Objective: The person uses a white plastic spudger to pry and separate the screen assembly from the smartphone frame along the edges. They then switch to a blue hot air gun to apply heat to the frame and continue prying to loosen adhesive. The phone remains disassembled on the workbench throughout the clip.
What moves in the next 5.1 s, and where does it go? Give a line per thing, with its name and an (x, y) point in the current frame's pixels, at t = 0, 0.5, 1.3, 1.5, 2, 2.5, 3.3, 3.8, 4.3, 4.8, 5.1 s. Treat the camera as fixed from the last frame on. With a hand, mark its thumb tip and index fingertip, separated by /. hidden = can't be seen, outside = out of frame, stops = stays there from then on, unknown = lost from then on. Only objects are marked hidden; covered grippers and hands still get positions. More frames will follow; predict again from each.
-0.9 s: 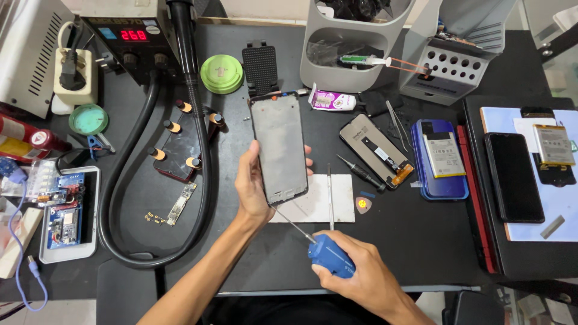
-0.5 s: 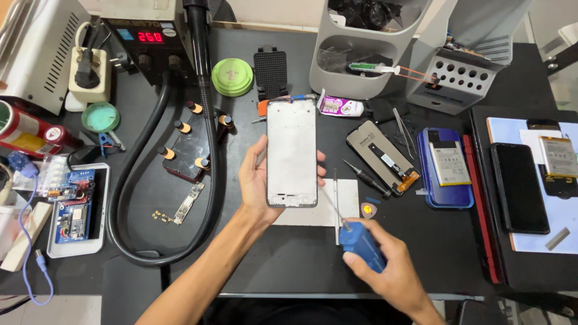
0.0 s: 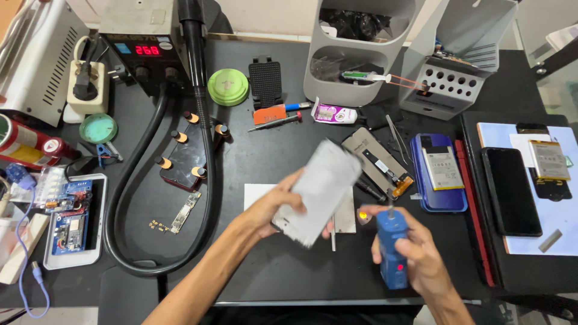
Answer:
gray smartphone frame with black rim: (317, 192) (330, 194) (287, 197) (284, 202) (283, 205) (284, 205) (283, 202) (283, 201) (282, 200) (282, 198) (280, 192)
blue rotary tool with metal rod: (393, 248) (391, 243) (384, 230) (382, 229) (375, 233) (376, 233) (366, 242) (364, 245) (358, 252) (359, 249) (362, 246)
left hand: (301, 211)/(329, 176) (312, 187)/(309, 180) (289, 153)/(313, 178) (297, 162)/(311, 189) (300, 166)/(310, 192) (299, 164)/(312, 192) (294, 160)/(309, 191) (294, 159)/(310, 186) (291, 157)/(308, 187) (290, 152)/(309, 180) (281, 148)/(302, 176)
right hand: (400, 242)/(373, 212) (391, 226)/(368, 209) (368, 238)/(377, 206) (367, 239)/(376, 204) (362, 243)/(368, 208) (364, 243)/(370, 209) (357, 251)/(361, 217) (355, 255)/(356, 220) (350, 264)/(348, 226) (350, 259)/(350, 224) (350, 256)/(353, 220)

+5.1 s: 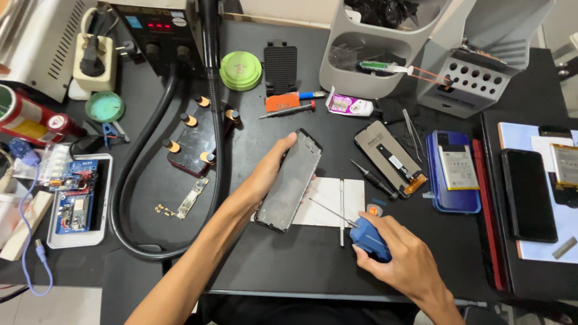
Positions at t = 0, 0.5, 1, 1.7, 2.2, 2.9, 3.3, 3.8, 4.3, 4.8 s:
gray smartphone frame with black rim: (290, 181) (292, 183) (290, 180) (288, 161) (279, 156) (274, 154) (274, 154) (275, 154) (277, 156) (286, 160)
blue rotary tool with metal rod: (370, 240) (364, 242) (360, 246) (356, 254) (354, 258) (356, 255) (356, 256) (353, 257) (370, 248) (365, 251)
left hand: (294, 135)/(313, 166) (298, 140)/(313, 168) (298, 138)/(312, 167) (269, 121)/(308, 133) (245, 117)/(296, 119) (234, 120)/(287, 118) (233, 121)/(286, 117) (235, 121)/(287, 117) (245, 111)/(292, 121) (267, 115)/(305, 137)
right hand: (358, 249)/(363, 213) (354, 254)/(355, 216) (351, 260)/(352, 220) (345, 267)/(347, 226) (337, 268)/(346, 232) (340, 265)/(348, 231) (339, 266)/(348, 231) (336, 269)/(344, 235) (356, 258)/(361, 220) (353, 263)/(356, 226)

